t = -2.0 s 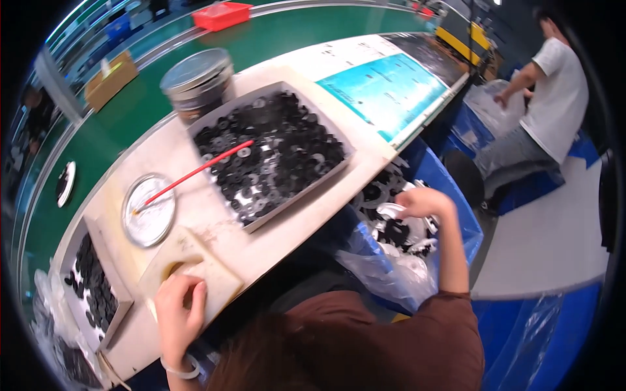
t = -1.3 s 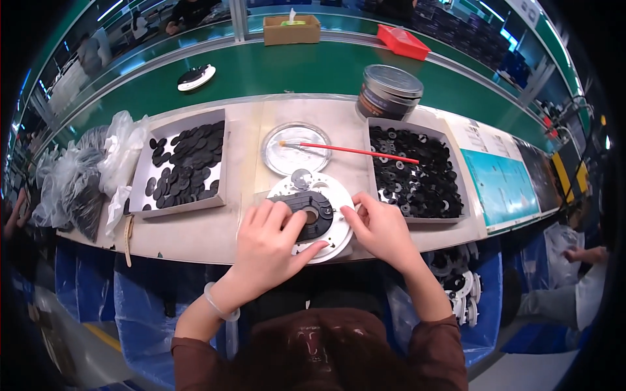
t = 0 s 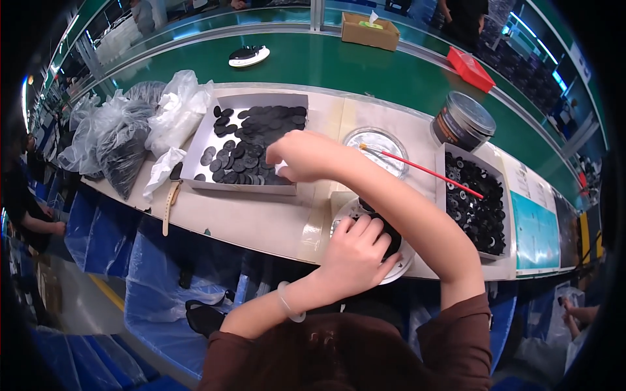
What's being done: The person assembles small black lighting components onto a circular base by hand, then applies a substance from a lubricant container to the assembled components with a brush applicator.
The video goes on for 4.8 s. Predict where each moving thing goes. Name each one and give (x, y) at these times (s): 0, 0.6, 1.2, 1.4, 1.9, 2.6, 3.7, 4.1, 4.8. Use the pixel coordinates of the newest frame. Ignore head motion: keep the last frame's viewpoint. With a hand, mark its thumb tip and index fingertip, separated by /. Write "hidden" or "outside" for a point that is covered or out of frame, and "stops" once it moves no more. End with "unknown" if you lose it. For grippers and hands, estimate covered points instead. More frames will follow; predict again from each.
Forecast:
flat dark grey gear disc: hidden hidden (389, 214) (387, 210) (387, 210) (383, 211) (383, 210) (402, 200) (386, 212)
left hand: (394, 256)/(384, 240) (396, 256)/(388, 239) (387, 256)/(385, 217) (385, 256)/(389, 216) (381, 255)/(388, 217) (382, 255)/(380, 220) (386, 257)/(381, 220) (387, 258)/(382, 216) (385, 260)/(383, 225)
right hand: (286, 171)/(276, 163) (272, 154)/(274, 152) (396, 210)/(398, 218) (391, 208)/(392, 214) (391, 200)/(394, 206) (384, 206)/(388, 213) (385, 205)/(390, 212) (403, 199)/(401, 210) (390, 213)/(394, 220)

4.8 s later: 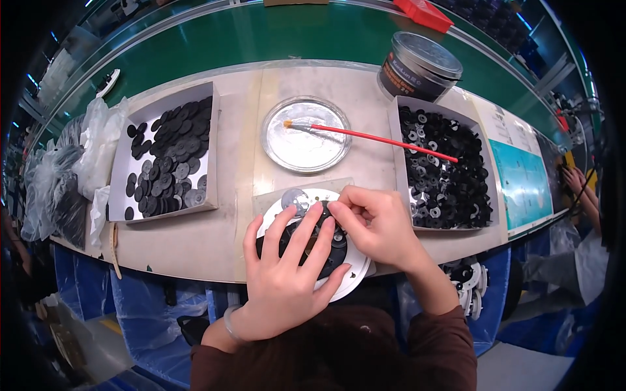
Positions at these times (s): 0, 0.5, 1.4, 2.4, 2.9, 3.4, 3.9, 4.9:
left hand: (339, 265)/(327, 225) (336, 267)/(324, 230) (324, 261)/(320, 226) (337, 262)/(322, 227) (340, 261)/(316, 240) (340, 261)/(316, 246) unknown
right hand: (335, 207)/(343, 213) (359, 201)/(368, 212) (455, 187)/(455, 179) (349, 228)/(343, 218) (345, 217)/(339, 215) (345, 218)/(335, 217) (345, 224)/(337, 220) (422, 186)/(420, 181)

